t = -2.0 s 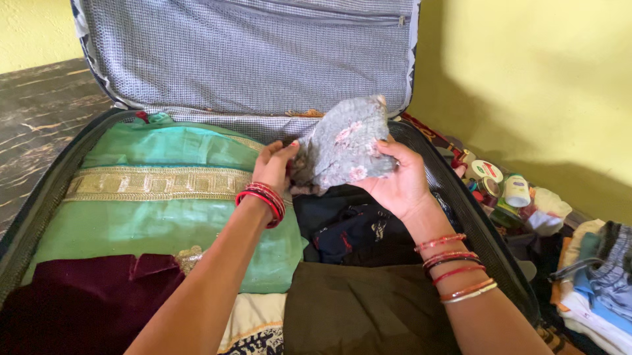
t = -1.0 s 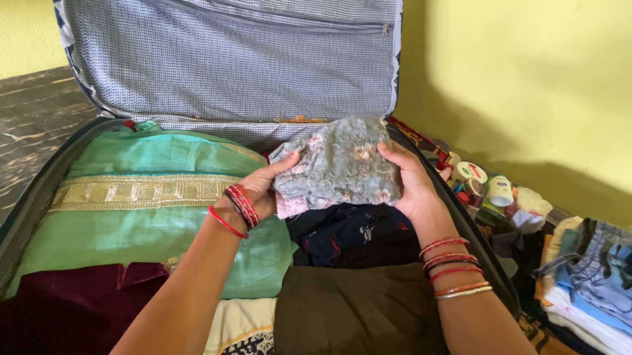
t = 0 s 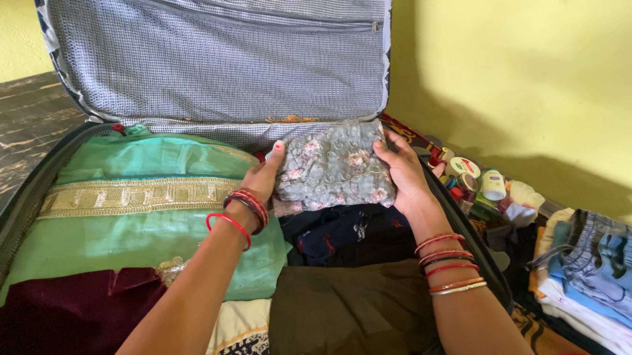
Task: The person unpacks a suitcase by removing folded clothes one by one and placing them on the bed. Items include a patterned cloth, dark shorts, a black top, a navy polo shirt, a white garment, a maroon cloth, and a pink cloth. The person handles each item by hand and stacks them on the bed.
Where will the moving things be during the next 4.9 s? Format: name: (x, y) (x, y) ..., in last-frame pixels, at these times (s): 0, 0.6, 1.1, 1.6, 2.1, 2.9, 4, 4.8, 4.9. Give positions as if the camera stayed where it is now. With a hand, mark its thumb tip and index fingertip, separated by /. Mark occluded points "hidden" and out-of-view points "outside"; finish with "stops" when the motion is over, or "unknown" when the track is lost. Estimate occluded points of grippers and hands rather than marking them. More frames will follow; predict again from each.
grey floral patterned cloth: (333, 168) (324, 167) (324, 161) (347, 161) (374, 160) (535, 205) outside outside outside
left hand: (281, 142)/(279, 165) (291, 145)/(290, 155) (285, 137)/(288, 145) (314, 138)/(306, 154) (336, 129)/(319, 141) (507, 156)/(458, 171) outside outside outside
right hand: (376, 140)/(373, 128) (358, 163)/(357, 149) (365, 166)/(360, 137) (389, 171)/(386, 138) (433, 190)/(440, 123) outside outside outside outside

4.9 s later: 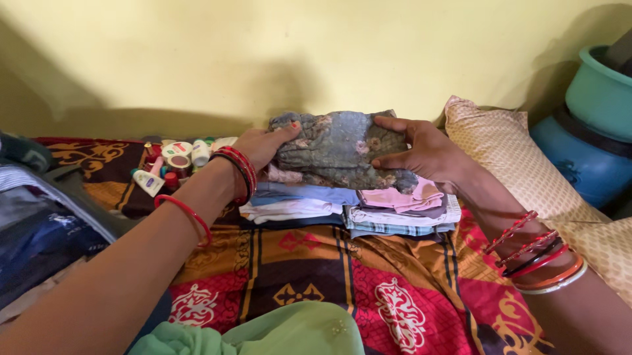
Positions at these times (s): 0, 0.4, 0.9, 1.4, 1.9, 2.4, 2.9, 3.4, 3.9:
grey floral patterned cloth: (338, 150) (370, 156) (400, 187) (411, 222) (403, 239) (399, 241) (399, 248) stops
left hand: (296, 124)/(296, 143) (340, 138)/(338, 143) (373, 183)/(371, 178) (389, 224)/(387, 219) (376, 242)/(365, 232) (371, 255)/(375, 242) (368, 234)/(358, 221) (356, 218)/(348, 201) (340, 189)/(336, 170)
right hand: (376, 166)/(371, 122) (398, 172)/(398, 133) (427, 200)/(423, 168) (437, 235)/(430, 202) (428, 251)/(423, 222) (423, 253)/(419, 225) (420, 232)/(419, 209) (407, 209)/(410, 189) (393, 188)/(395, 164)

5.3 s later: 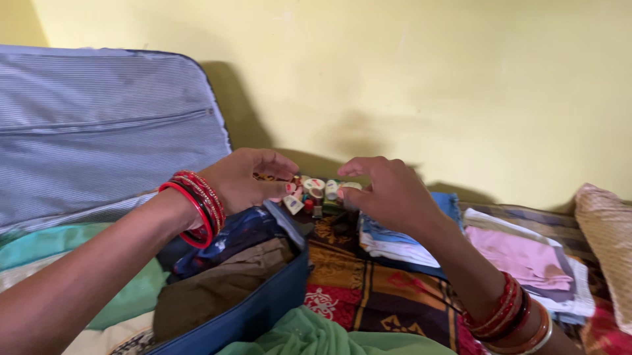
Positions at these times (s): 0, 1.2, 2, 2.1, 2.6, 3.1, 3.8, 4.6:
dark brown shorts with lettered stripe: (222, 286) (222, 286) (222, 286) (222, 286) (224, 266) (228, 265) (225, 262) (218, 260)
left hand: (288, 190)/(289, 173) (144, 244)/(155, 223) (180, 272)/(170, 263) (181, 273)/(166, 267) (189, 276)/(167, 278) (197, 275)/(165, 272) (200, 265)/(187, 255) (194, 261)/(194, 248)
right hand: (340, 193)/(342, 173) (221, 224)/(219, 199) (240, 249)/(243, 235) (246, 251)/(249, 236) (259, 249)/(260, 232) (264, 250)/(264, 234) (266, 243)/(264, 238) (261, 244)/(249, 213)

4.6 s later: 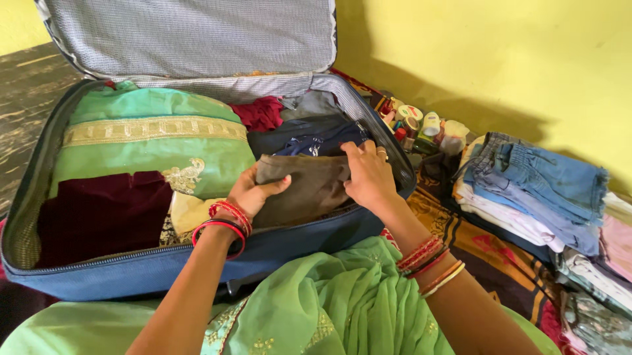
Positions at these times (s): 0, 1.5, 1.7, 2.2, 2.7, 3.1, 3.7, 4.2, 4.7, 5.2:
dark brown shorts with lettered stripe: (308, 187) (362, 137) (378, 136) (416, 146) (468, 161) (480, 171) (508, 196) (547, 207) (598, 236) outside
left hand: (287, 182)/(287, 169) (343, 91)/(348, 82) (347, 89)/(347, 82) (364, 86)/(353, 73) (386, 107)/(364, 96) (386, 122)/(362, 90) (407, 175)/(391, 170) (440, 166)/(440, 166) (495, 183)/(487, 149) (555, 209)/(597, 193)
right hand: (351, 184)/(347, 148) (400, 171)/(400, 154) (418, 178)/(402, 161) (456, 189)/(443, 161) (529, 178)/(520, 151) (563, 167)/(561, 154) (597, 177)/(590, 169) outside outside outside

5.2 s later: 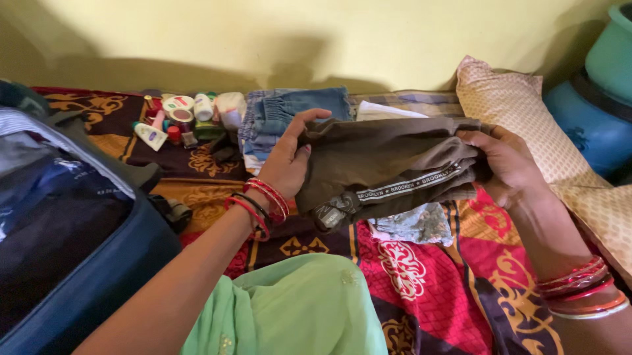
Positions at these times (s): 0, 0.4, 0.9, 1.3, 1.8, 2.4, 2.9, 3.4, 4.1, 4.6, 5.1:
dark brown shorts with lettered stripe: (385, 167) (412, 172) (434, 174) (426, 188) (413, 195) (403, 207) (401, 211) (399, 204) (401, 222) stops
left hand: (306, 150)/(324, 121) (334, 160)/(332, 164) (377, 170)/(384, 151) (378, 192)/(381, 163) (372, 198)/(372, 170) (358, 203)/(364, 180) (358, 207)/(363, 184) (364, 219)/(359, 191) (357, 180)/(352, 160) (322, 161)/(319, 137) (259, 138)/(255, 111)
right hand: (465, 135)/(461, 129) (487, 148)/(484, 142) (496, 156)/(500, 147) (482, 176)/(490, 166) (459, 186)/(466, 178) (441, 198)/(447, 190) (439, 200)/(453, 189) (431, 213)/(445, 175) (415, 172)/(414, 152) (383, 149)/(382, 122) (307, 122)/(300, 85)

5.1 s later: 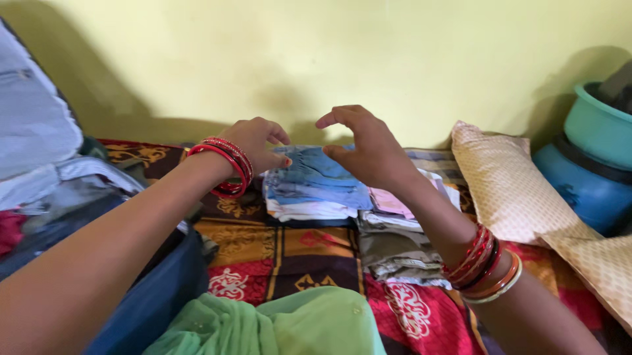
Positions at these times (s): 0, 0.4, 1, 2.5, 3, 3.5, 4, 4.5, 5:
black top: (158, 251) (158, 251) (158, 251) (158, 251) (128, 246) (115, 244) (107, 240) (106, 243) (101, 233)
left hand: (286, 165)/(283, 144) (225, 158)/(224, 135) (135, 181)/(133, 160) (128, 248)/(91, 230) (125, 252)/(95, 233) (131, 249)/(81, 226) (123, 244)/(98, 244) (116, 236)/(102, 237) (126, 247)/(110, 241)
right hand: (326, 152)/(321, 126) (256, 154)/(248, 126) (173, 165)/(165, 143) (160, 216)/(175, 184) (162, 221)/(182, 191) (145, 214)/(156, 188) (137, 206)/(143, 193) (132, 218)/(136, 192) (127, 214)/(128, 195)

